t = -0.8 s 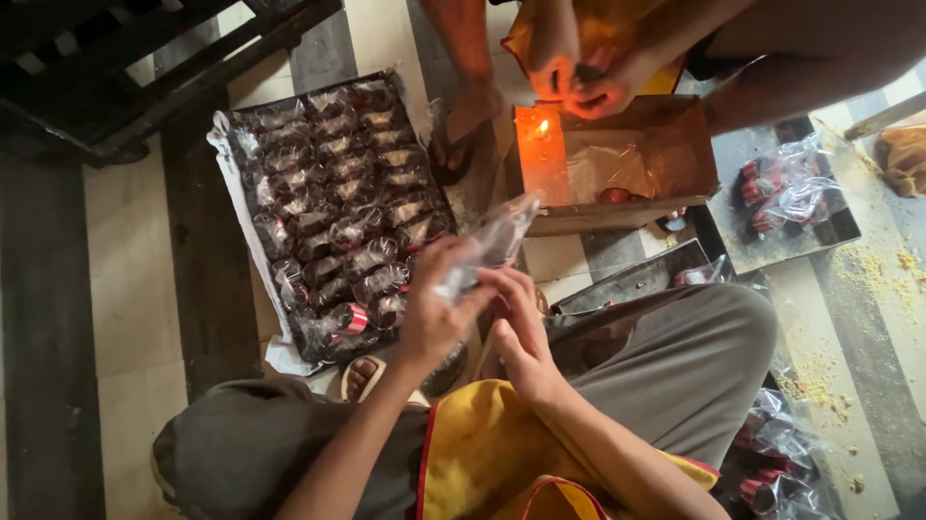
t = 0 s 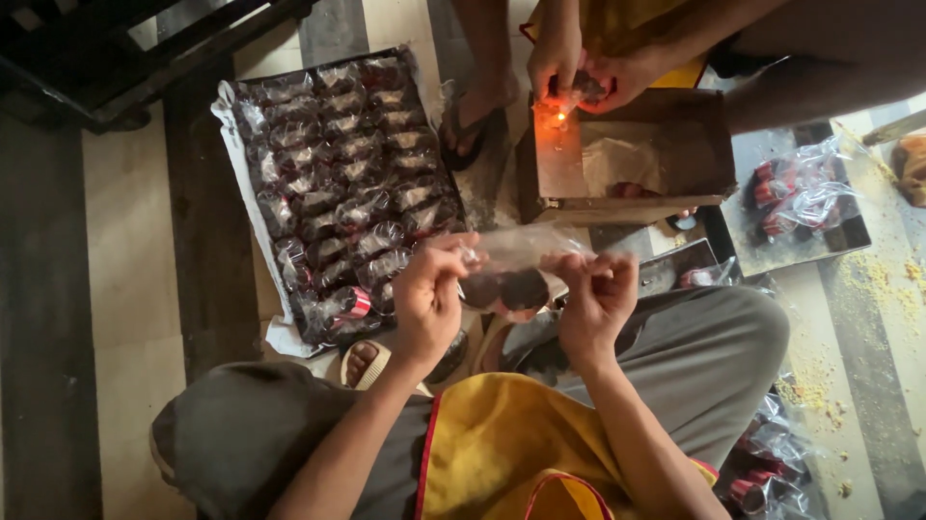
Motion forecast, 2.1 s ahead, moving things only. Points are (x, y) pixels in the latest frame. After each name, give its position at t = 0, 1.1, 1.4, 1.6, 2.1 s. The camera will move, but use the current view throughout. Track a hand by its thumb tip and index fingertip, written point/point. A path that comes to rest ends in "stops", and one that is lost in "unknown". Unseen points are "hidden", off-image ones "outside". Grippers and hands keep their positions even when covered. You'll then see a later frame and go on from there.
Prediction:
clear plastic bag of chocolate cupcakes in red cups: (509, 277) (495, 291) (485, 293) (486, 294) (501, 264)
left hand: (460, 255)/(461, 267) (481, 260)/(480, 266) (467, 240)/(463, 246) (482, 246)/(480, 259) (497, 225)/(501, 226)
right hand: (577, 260)/(588, 262) (511, 262)/(508, 262) (496, 274)/(492, 274) (501, 265)/(497, 263) (514, 236)/(510, 242)

